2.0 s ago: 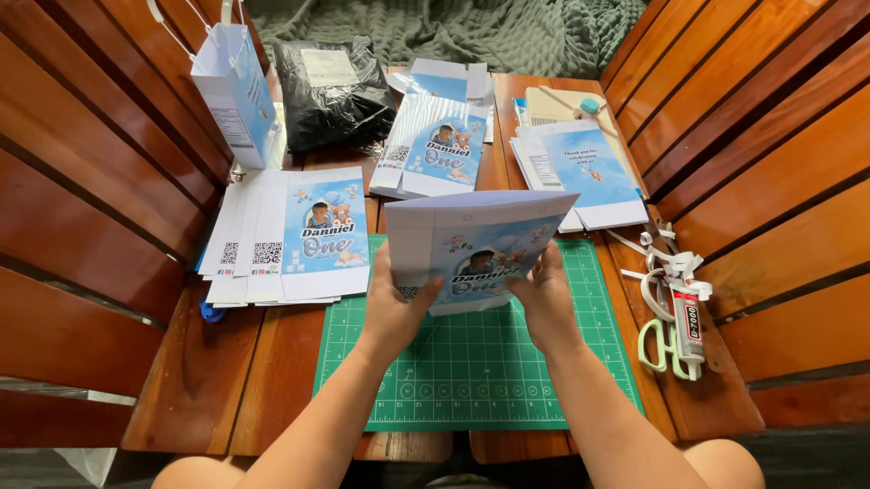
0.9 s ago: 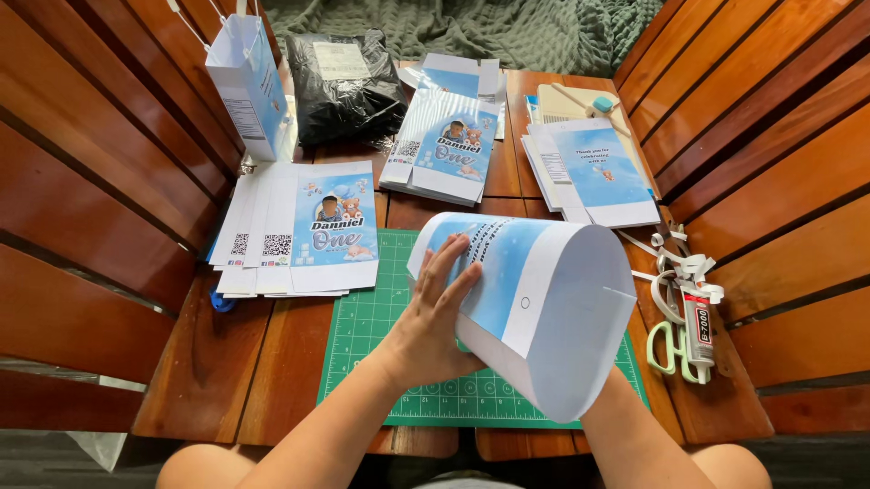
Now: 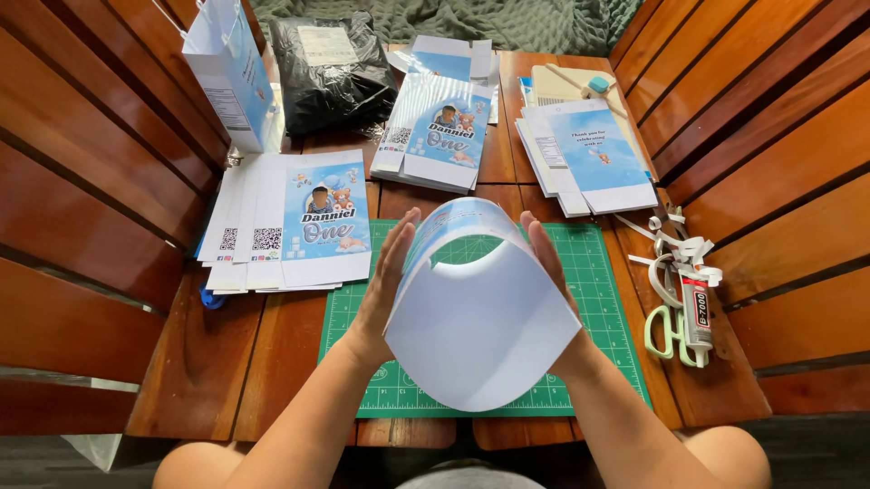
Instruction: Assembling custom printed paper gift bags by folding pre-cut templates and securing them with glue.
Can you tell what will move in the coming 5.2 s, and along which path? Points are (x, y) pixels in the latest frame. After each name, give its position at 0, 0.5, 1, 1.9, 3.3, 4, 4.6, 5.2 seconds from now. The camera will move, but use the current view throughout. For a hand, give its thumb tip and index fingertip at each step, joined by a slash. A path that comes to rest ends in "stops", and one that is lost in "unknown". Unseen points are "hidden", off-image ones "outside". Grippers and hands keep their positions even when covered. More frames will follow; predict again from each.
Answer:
glued blue and white paper bag sleeve: (478, 302) (489, 263) (495, 291) (467, 310) (521, 298) (523, 298) (467, 294) (472, 294)
left hand: (455, 314)/(412, 228) (446, 308)/(425, 240) (453, 281)/(438, 276) (426, 244)/(418, 254) (487, 330)/(435, 232) (485, 327)/(439, 235) (448, 291)/(404, 209) (430, 278)/(408, 205)
right hand: (522, 302)/(538, 266) (531, 285)/(548, 255) (561, 227)/(571, 224) (524, 231)/(534, 256) (571, 296)/(550, 221) (545, 306)/(550, 223) (493, 310)/(532, 238) (496, 309)/(538, 228)

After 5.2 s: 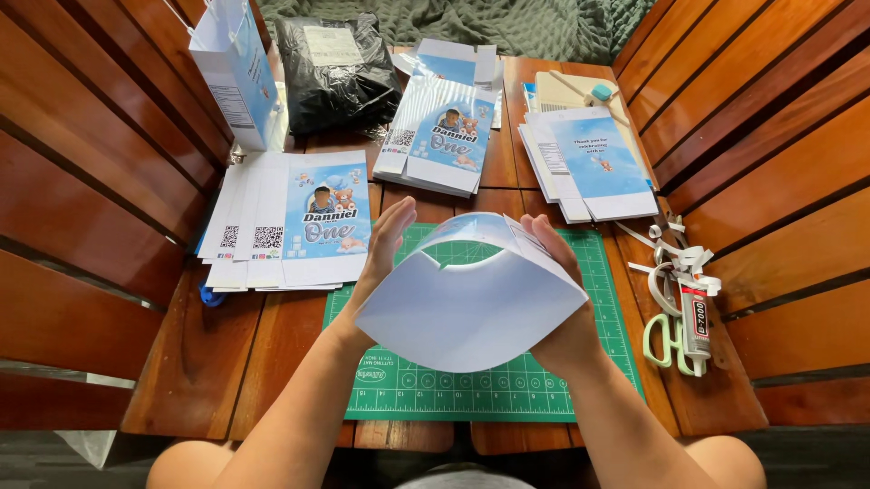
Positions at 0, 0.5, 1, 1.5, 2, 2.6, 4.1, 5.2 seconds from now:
glued blue and white paper bag sleeve: (472, 292) (475, 254) (479, 315) (473, 327) (492, 291) (454, 272) (449, 140) (426, 128)
left hand: (430, 275)/(410, 203) (453, 299)/(436, 257) (448, 258)/(432, 253) (418, 252)/(413, 265) (456, 294)/(445, 298) (401, 272)/(397, 305) (387, 291)/(394, 300) (322, 255)/(306, 243)
right hand: (494, 309)/(538, 229) (508, 292)/(553, 229) (533, 236)/(534, 250) (533, 252)/(537, 275) (553, 226)/(555, 253) (509, 286)/(511, 305) (493, 183)/(491, 179) (489, 299)/(489, 299)

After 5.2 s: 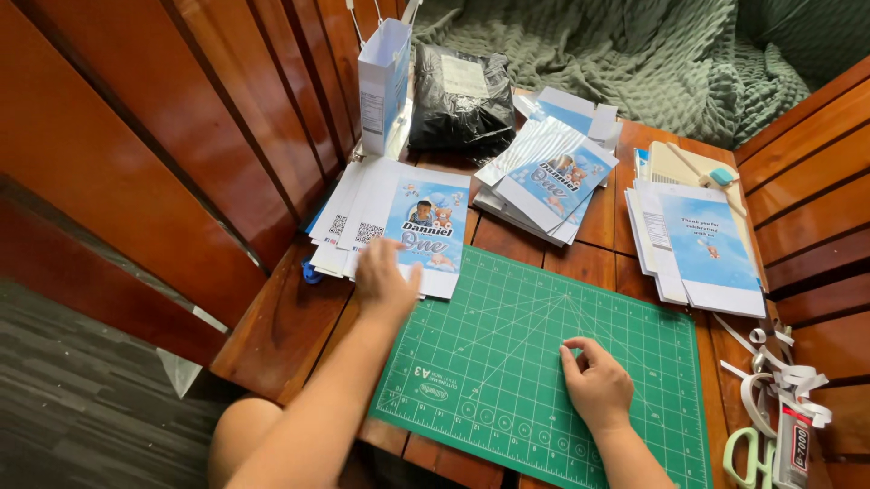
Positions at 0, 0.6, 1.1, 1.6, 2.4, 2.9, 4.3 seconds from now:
printed blue and white bag template: hidden hidden hidden hidden (492, 335) (526, 362) (523, 364)
printed blue and white bag template: (411, 228) (411, 228) (411, 228) (419, 229) (485, 259) (485, 259) (372, 210)
left hand: (421, 264)/(410, 250) (380, 250)/(336, 227) (379, 251)/(339, 229) (359, 236)/(322, 204) (477, 366)/(481, 356) (440, 333)/(435, 326) (306, 179)/(317, 175)
right hand: (567, 353)/(566, 353) (566, 353)/(565, 353) (566, 354)/(564, 354) (565, 353)/(563, 355) (570, 351)/(584, 326) (611, 369)/(609, 337) (611, 365)/(613, 338)

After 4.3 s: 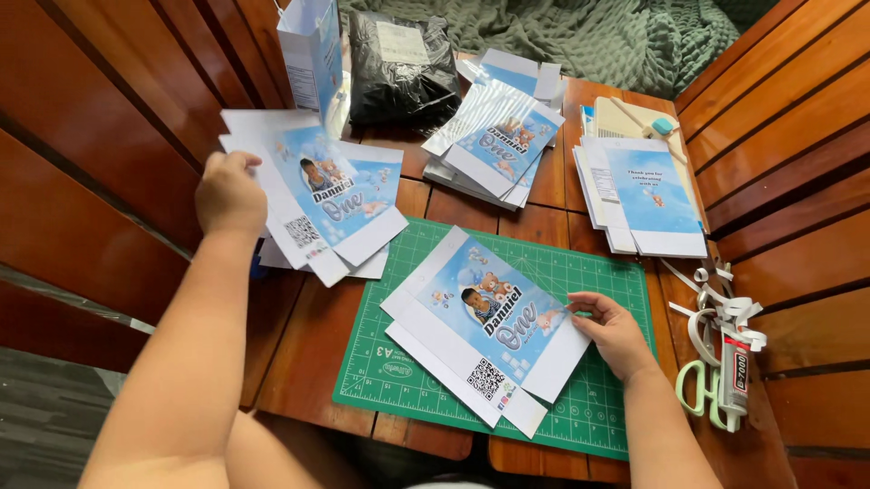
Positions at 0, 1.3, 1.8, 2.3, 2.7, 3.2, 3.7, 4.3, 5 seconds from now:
printed blue and white bag template: (487, 330) (487, 330) (511, 317) (506, 364) (500, 362) (498, 362) (502, 364) stops
printed blue and white bag template: (315, 193) (342, 206) stops
left hand: (236, 167)/(248, 162) (408, 284)/(390, 249) (461, 332)/(481, 330) (511, 294)/(493, 298) (496, 291)/(500, 288) (492, 293)/(491, 300) (488, 333)/(495, 295) (483, 336)/(464, 292) (472, 295)/(469, 305)
right hand: (571, 321)/(571, 295) (572, 320)/(573, 295) (591, 317)/(583, 296) (591, 305)/(585, 270) (519, 301)/(518, 286) (519, 302)/(509, 301) (506, 322)/(501, 295) (550, 331)/(538, 307) (508, 306)/(506, 289)

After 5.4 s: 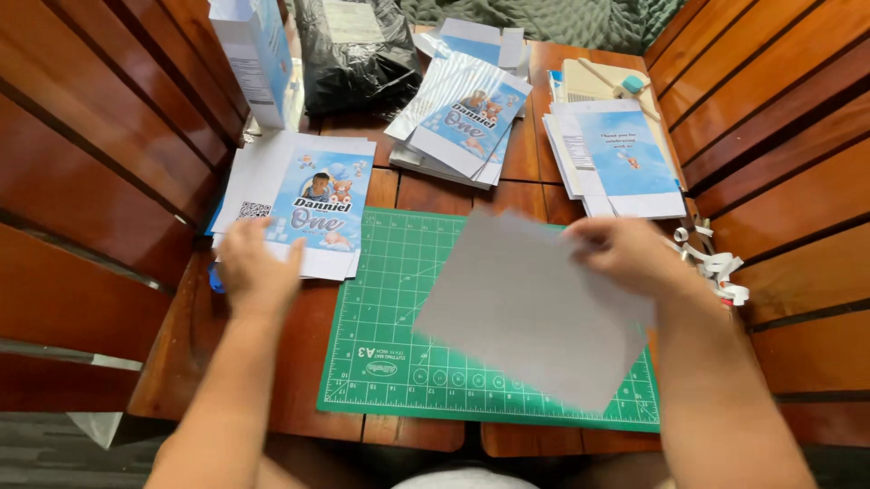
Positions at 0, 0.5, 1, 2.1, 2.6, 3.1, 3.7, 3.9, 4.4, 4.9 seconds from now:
printed blue and white bag template: (536, 310) (659, 137) (621, 190) stops
printed blue and white bag template: (306, 204) (300, 204) (297, 206) (385, 234) (484, 261) (481, 322) (488, 346) (485, 345) (483, 353) (489, 356)
left hand: (306, 243)/(284, 219) (256, 267)/(218, 253) (242, 258)/(202, 245) (425, 276)/(382, 263) (435, 236)/(410, 162) (451, 276)/(445, 248) (459, 283)/(462, 272) (460, 283)/(461, 272) (462, 285)/(465, 286) (473, 323)/(471, 286)
right hand: (576, 267)/(562, 251) (658, 189)/(630, 174) (552, 244)/(555, 226) (447, 290)/(456, 245) (583, 270)/(582, 249) (566, 308)/(559, 293) (538, 272)/(549, 240) (501, 282)/(493, 261) (496, 291)/(490, 290) (475, 317)/(476, 288)

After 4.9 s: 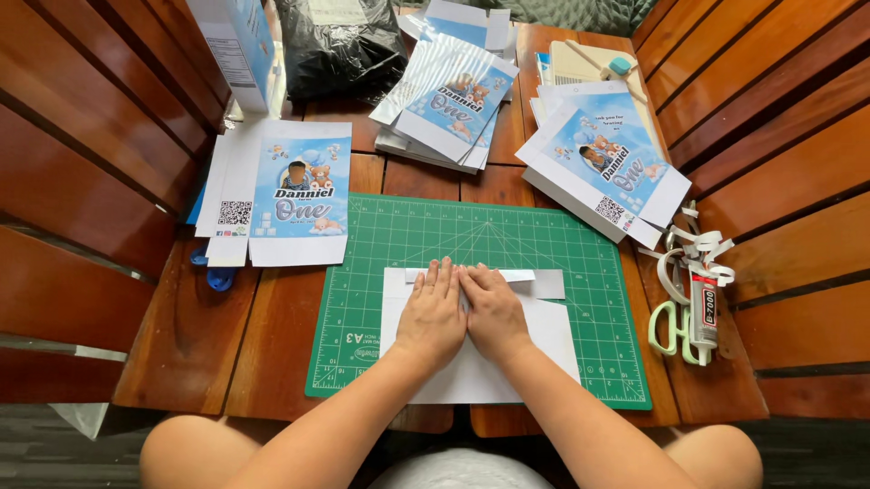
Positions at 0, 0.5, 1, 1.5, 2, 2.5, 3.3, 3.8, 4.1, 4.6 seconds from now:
printed blue and white bag template: (476, 337) (474, 334) (478, 327) (501, 201) (458, 235) stops
glue tube: (703, 311) (703, 311) (703, 311) (703, 311) (703, 311) (706, 299) (688, 283) (627, 269) (545, 273) (543, 298)
left hand: (459, 305)/(457, 268) (445, 308)/(417, 264) (441, 253)/(434, 259) (450, 184)/(448, 197) (457, 308)/(453, 285) (441, 297)/(452, 275) (407, 302)/(417, 296) (405, 301)/(416, 296) (466, 292)/(469, 269) (486, 311)/(480, 313)
right hand: (462, 299)/(462, 270) (528, 291)/(513, 271) (508, 261)/(505, 258) (550, 197)/(537, 196) (490, 296)/(496, 282) (683, 307)/(732, 294) (666, 289)/(657, 274) (616, 281)/(615, 241) (541, 270)/(534, 258) (541, 286)/(530, 289)

